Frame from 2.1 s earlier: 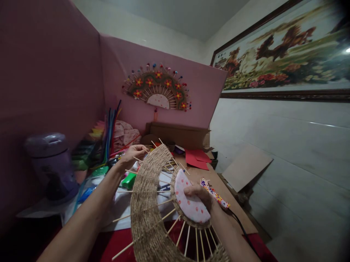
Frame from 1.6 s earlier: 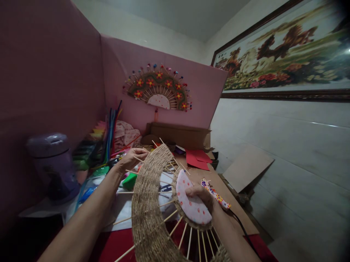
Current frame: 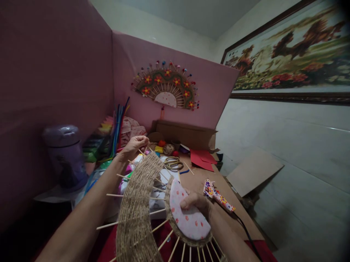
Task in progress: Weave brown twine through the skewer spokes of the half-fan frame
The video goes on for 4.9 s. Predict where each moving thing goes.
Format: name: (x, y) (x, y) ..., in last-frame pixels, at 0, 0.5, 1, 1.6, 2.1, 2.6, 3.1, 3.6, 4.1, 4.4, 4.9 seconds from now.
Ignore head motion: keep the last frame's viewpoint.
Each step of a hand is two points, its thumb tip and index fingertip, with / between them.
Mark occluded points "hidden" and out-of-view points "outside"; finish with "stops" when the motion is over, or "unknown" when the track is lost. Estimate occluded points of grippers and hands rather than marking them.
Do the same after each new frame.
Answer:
woven half-fan frame with skewer spokes: (151, 226) (152, 230) (155, 226) (156, 224) (157, 221) (158, 219) (158, 219) (156, 216) stops
left hand: (149, 140)/(146, 144) (156, 148)/(149, 151) (155, 150)/(155, 148) (154, 152)/(156, 148) (154, 149)/(154, 149) (148, 138)/(146, 145) (147, 140)/(142, 146) (152, 149)/(151, 149) (155, 151)/(156, 153) (155, 149)/(156, 151) (156, 148)/(155, 150)
right hand: (184, 206)/(177, 206) (183, 208)/(177, 207) (184, 205)/(181, 207) (186, 203)/(179, 204) (186, 201)/(185, 200) (187, 198)/(181, 196) (185, 198)/(181, 195) (181, 196)/(178, 194) (180, 196)/(181, 195) stops

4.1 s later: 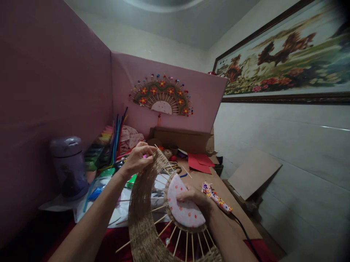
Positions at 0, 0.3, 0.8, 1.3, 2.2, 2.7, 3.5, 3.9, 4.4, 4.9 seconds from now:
woven half-fan frame with skewer spokes: (154, 220) (154, 220) (154, 219) (156, 216) (157, 216) (157, 215) (158, 209) (158, 207) (160, 202) (161, 197)
left hand: (153, 156)/(153, 158) (153, 155)/(153, 157) (153, 153)/(152, 155) (147, 151)/(148, 151) (143, 156)/(146, 155) (146, 160)/(148, 157) (150, 156)/(150, 157) (148, 155)/(149, 156) (149, 150)/(151, 155) (146, 149)/(150, 156)
right hand: (178, 198)/(178, 198) (178, 199)/(180, 199) (179, 198)/(180, 198) (181, 198)/(179, 196) (182, 197)/(178, 196) (181, 195)/(176, 194) (181, 188)/(179, 189) (179, 185)/(176, 185) (183, 182)/(180, 181) (184, 179)/(178, 179)

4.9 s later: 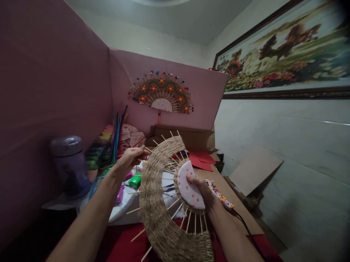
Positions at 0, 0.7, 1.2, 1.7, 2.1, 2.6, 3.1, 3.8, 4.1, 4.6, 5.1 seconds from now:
woven half-fan frame with skewer spokes: (163, 195) (164, 190) (167, 188) (170, 184) (171, 180) (170, 178) (173, 174) (176, 170) (177, 168) (176, 166) (181, 162)
ball of brown twine: hidden (141, 187) (141, 189) (141, 189) (140, 187) (140, 187) (143, 186) (142, 187) (142, 187) (144, 185) (154, 183)
left hand: (147, 147)/(151, 154) (153, 155)/(152, 156) (152, 147)/(154, 154) (145, 141)/(153, 154) (148, 143)/(153, 155) (153, 148)/(152, 154) (156, 152)/(154, 158) (147, 143)/(157, 155) (151, 144)/(157, 156) (157, 147)/(159, 157) (158, 151)/(160, 158)
right hand: (186, 177)/(180, 177) (186, 174)/(182, 173) (190, 171)/(186, 171) (193, 167)/(185, 168) (196, 164)/(187, 164) (195, 165)/(189, 164) (197, 164)/(193, 162) (201, 163)/(196, 162) (201, 164)/(198, 162) (200, 165)/(200, 162) (204, 164)/(203, 163)

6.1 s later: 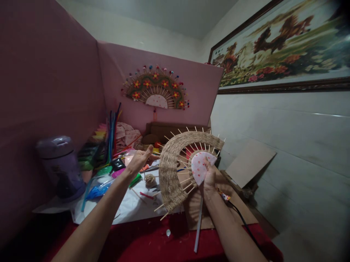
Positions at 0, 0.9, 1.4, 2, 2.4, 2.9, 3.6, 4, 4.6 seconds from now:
woven half-fan frame with skewer spokes: (180, 156) (185, 153) (186, 152) (189, 151) (191, 150) (196, 149) (198, 149) (201, 149) (201, 150)
ball of brown twine: (150, 181) (154, 181) (154, 181) (152, 182) (153, 182) (157, 179) (158, 179) (162, 178) (162, 178)
left hand: (154, 147)/(160, 160) (161, 157)/(150, 167) (160, 154)/(151, 167) (154, 149)/(164, 160) (154, 147)/(165, 162) (166, 162)/(166, 163) (165, 163)/(165, 165) (166, 159)/(160, 171) (158, 152)/(166, 166)
right hand: (203, 158)/(201, 157) (207, 158)/(204, 157) (209, 157)/(205, 156) (210, 158)/(206, 157) (211, 158)/(208, 158) (215, 158)/(209, 156) (216, 159)/(210, 158) (218, 159)/(213, 158) (218, 159)/(213, 159)

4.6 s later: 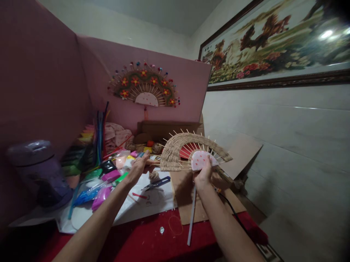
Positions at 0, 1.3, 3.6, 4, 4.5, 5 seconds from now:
woven half-fan frame with skewer spokes: (192, 146) (201, 144) (182, 138) (181, 139) (184, 140) hidden
left hand: (148, 151)/(158, 165) (160, 162)/(159, 165) (140, 157)/(136, 160) (140, 158)/(136, 161) (142, 159)/(137, 163) (142, 160)/(137, 163)
right hand: (209, 155)/(204, 155) (215, 155)/(209, 154) (181, 161)/(179, 164) (180, 161)/(177, 166) (178, 160)/(179, 166) unknown

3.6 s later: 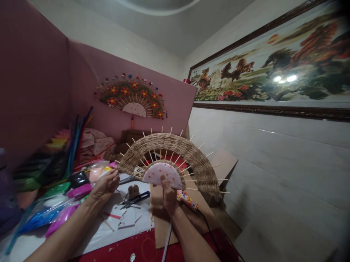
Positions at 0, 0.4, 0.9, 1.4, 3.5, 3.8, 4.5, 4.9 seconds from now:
left hand: (120, 170)/(115, 173) (120, 171)/(115, 174) (122, 172)/(115, 177) (122, 173)/(115, 177) (124, 174)/(118, 177) (125, 173)/(121, 176) (125, 170)/(123, 172) (124, 168)/(123, 171)

